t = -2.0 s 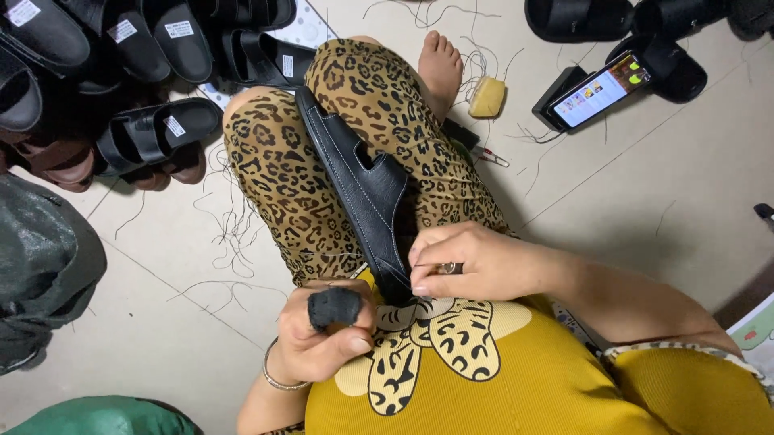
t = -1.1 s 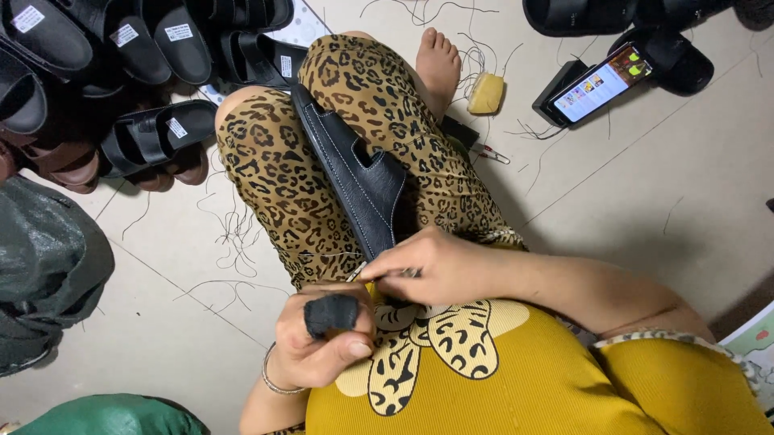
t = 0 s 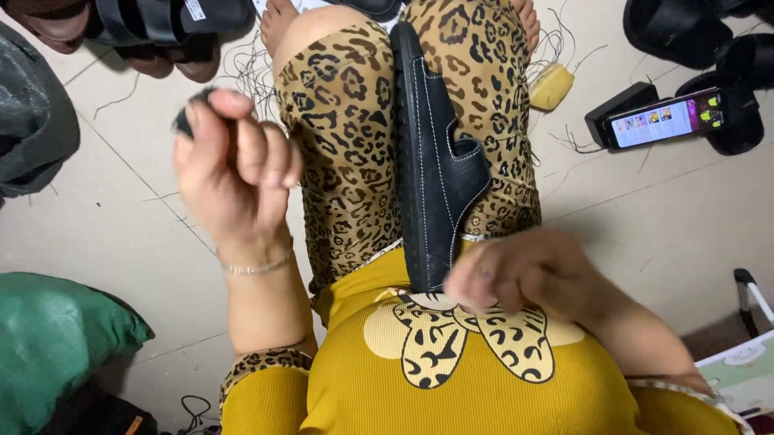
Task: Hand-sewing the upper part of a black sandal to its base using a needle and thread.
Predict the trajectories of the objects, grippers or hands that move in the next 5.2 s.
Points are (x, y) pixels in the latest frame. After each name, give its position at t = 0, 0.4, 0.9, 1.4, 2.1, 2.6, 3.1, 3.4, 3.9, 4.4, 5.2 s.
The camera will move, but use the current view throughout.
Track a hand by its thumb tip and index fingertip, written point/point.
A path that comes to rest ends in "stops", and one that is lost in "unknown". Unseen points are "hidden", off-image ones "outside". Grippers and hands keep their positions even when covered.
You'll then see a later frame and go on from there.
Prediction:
black sandal with white stitching: (433, 160) (433, 160) (444, 159) (445, 148) (443, 156) (443, 156) (443, 156) (443, 156) (443, 156) (443, 156) (447, 150)
sewing awl with metal collar: (578, 188) (622, 152) (492, 225) (433, 226) (612, 225) (532, 236) (511, 231) hidden hidden hidden (495, 214)
thin sewing thread: (417, 242) (396, 228) (442, 236) (425, 234) (400, 232) (430, 234) (424, 231) (426, 227) (476, 228) (447, 229) (444, 223)
left hand: (200, 115)/(248, 106) (196, 132)/(176, 121) (434, 271)/(416, 169) (440, 261)/(412, 165) (377, 229)/(373, 207) (383, 244)/(378, 242) (477, 278)/(462, 288) (373, 298)/(366, 301) (365, 261)/(375, 268) (229, 74)/(272, 77) (438, 260)/(418, 153)
right hand: (506, 281)/(499, 301) (589, 163)/(606, 128) (497, 264)/(462, 234) (451, 233)/(456, 221) (574, 247)/(543, 200) (501, 268)/(502, 253) (478, 243)/(467, 248) (440, 249)/(427, 244) (621, 164)/(621, 140) (527, 241)/(508, 273) (510, 250)/(465, 224)

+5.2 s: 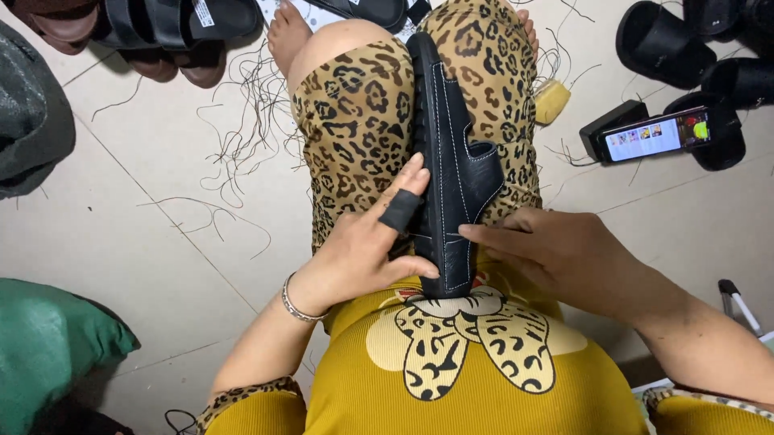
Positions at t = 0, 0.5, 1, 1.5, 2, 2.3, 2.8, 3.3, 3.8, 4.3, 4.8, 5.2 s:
sewing awl with metal collar: (493, 230) (450, 236) (459, 236) (510, 253) (519, 225) (511, 230) (510, 223) (499, 247) (437, 248) (658, 153) (626, 165) (597, 176)
thin sewing thread: (445, 239) (434, 237) (423, 235) (428, 232) (459, 228) (451, 230) (452, 228) (433, 250) (413, 240) (438, 223) (469, 253) (451, 227)
left hand: (438, 275)/(421, 170) (436, 263)/(410, 184) (417, 252)/(416, 223) (363, 217)/(338, 170) (480, 270)/(436, 274) (460, 259)/(436, 272) (467, 248)/(439, 260) (438, 313)/(423, 315) (395, 256)/(393, 262) (373, 274)/(345, 291) (314, 145)/(344, 112) (226, 105)/(256, 131)
right hand: (508, 265)/(465, 240) (454, 239)/(456, 212) (471, 245)/(458, 208) (485, 271)/(480, 258) (484, 228)/(474, 234) (484, 228)/(472, 234) (485, 220)/(474, 225) (468, 259)/(460, 257) (451, 233)/(452, 236) (645, 155)/(652, 136) (524, 290)/(502, 290) (538, 187)/(529, 212)

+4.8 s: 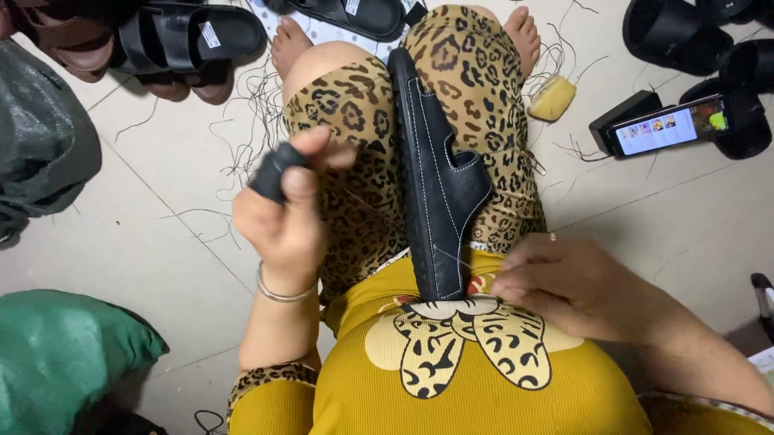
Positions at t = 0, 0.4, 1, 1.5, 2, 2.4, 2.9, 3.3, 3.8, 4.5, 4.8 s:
black sandal with white stitching: (435, 176) (435, 176) (411, 175) (401, 182) (393, 223) (399, 256) (414, 227) (410, 203) (420, 191) (421, 167) (422, 169)
sewing awl with metal collar: (634, 155) (600, 169) (543, 194) (493, 232) (498, 277) (484, 281) (473, 271) (466, 265) (468, 252) (479, 233) (483, 225)
thin sewing thread: (452, 257) (441, 232) (441, 210) (421, 211) (427, 228) (432, 242) stops
left hand: (289, 165)/(319, 131) (225, 132)/(254, 153) (424, 257)/(381, 184) (415, 255)/(382, 187) (382, 323)/(383, 224) (378, 336)/(388, 245) (422, 306)/(388, 213) (439, 297)/(386, 207) (424, 281)/(390, 197) (423, 269)/(402, 175) (430, 268)/(411, 173)
right hand: (511, 291)/(492, 293) (526, 186)/(520, 211) (515, 189)/(503, 168) (476, 227)/(462, 204) (454, 256)/(491, 214) (474, 238)/(457, 231) (427, 290)/(434, 252) (436, 261)/(444, 206) (435, 253)/(442, 194) (492, 249)/(472, 213) (484, 250)/(456, 229)

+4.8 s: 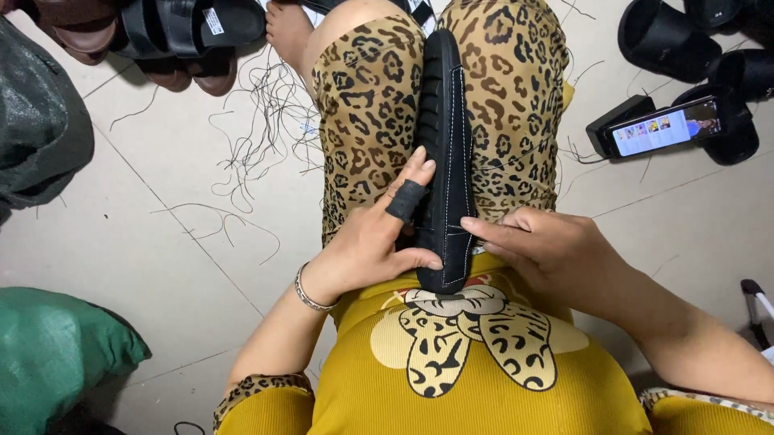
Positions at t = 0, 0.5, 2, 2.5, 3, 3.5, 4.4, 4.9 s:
sewing awl with metal collar: (498, 225) (475, 230) (557, 260) (528, 212) (476, 252) (753, 137) (605, 188) (511, 220)
thin sewing thread: (445, 233) hidden (428, 235) (440, 223) (409, 227) (436, 231) (462, 227) (438, 223)
left hand: (440, 267)/(429, 167) (448, 264)/(426, 165) (382, 219)/(377, 203) (460, 267)/(458, 280) (399, 384)/(394, 366) (377, 262)/(352, 289) (250, 72)/(268, 94) (436, 256)/(416, 147)
right hand: (497, 250)/(470, 227) (510, 275)/(476, 223) (532, 281)/(502, 230) (501, 213)/(487, 227) (448, 262)/(425, 246) (735, 125)/(733, 123) (552, 182)/(558, 192) (509, 248)/(472, 223)

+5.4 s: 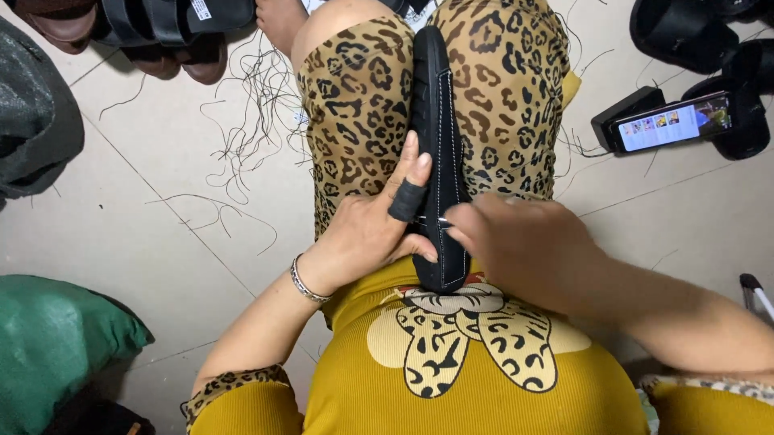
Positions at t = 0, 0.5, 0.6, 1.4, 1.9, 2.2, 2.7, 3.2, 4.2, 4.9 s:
black sandal with white stitching: (437, 162) (434, 170) (434, 170) (434, 170) (434, 170) (434, 170) (434, 170) (444, 157) (456, 156) (456, 156)
sewing awl with metal collar: (445, 221) (464, 226) (465, 228) (693, 169) outside (756, 150) (634, 178) (516, 205) (486, 204) (560, 208)
thin sewing thread: (418, 232) (405, 238) (407, 237) (432, 219) (466, 219) (475, 235) (474, 221) (446, 210) (426, 220) (467, 208)
left hand: (438, 254)/(419, 155) (397, 239)/(405, 230) (421, 246)/(426, 225) (359, 207)/(363, 188) (383, 273)/(366, 285) (345, 180)/(367, 178) (232, 32)/(263, 56) (440, 239)/(420, 126) (394, 240)/(405, 224) (473, 241)/(461, 260)
right hand: (471, 238)/(462, 214) (463, 232)/(459, 198) (467, 235)/(462, 201) (489, 230)/(491, 225) outside (500, 254)/(517, 265) (544, 189)/(548, 214) (511, 238)/(476, 205) (473, 217)/(462, 177) (515, 221)/(519, 232)

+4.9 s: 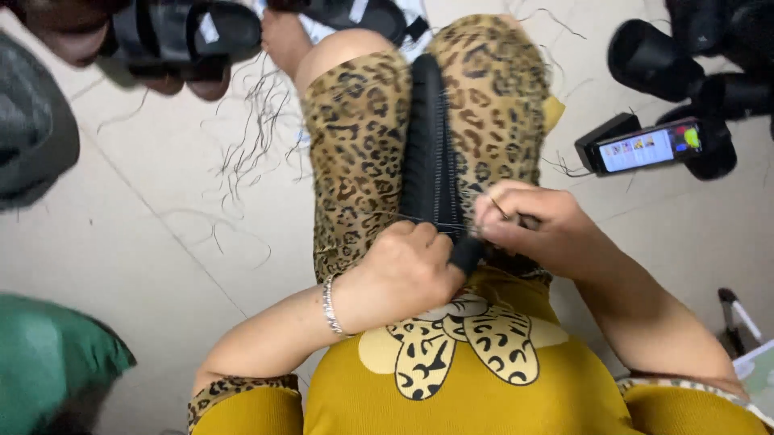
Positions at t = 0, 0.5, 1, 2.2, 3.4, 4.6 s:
black sandal with white stitching: (431, 163) (431, 163) (431, 163) (413, 185) (402, 188) (417, 182)
sewing awl with metal collar: (518, 219) (447, 258) (659, 121) (483, 218) hidden (437, 217)
thin sewing thread: (435, 225) (398, 226) (417, 236) (421, 233) (410, 231) (419, 237)
left hand: (444, 255)/(435, 274) (392, 319)/(380, 324) (370, 281)/(375, 279) (415, 250)/(401, 168) (373, 221)/(374, 199) (403, 241)/(396, 225)
right hand: (480, 233)/(484, 243) (425, 260)/(408, 252) (628, 117)/(629, 100) (485, 241)/(444, 221) (562, 207)/(547, 185) (445, 222)/(441, 193)

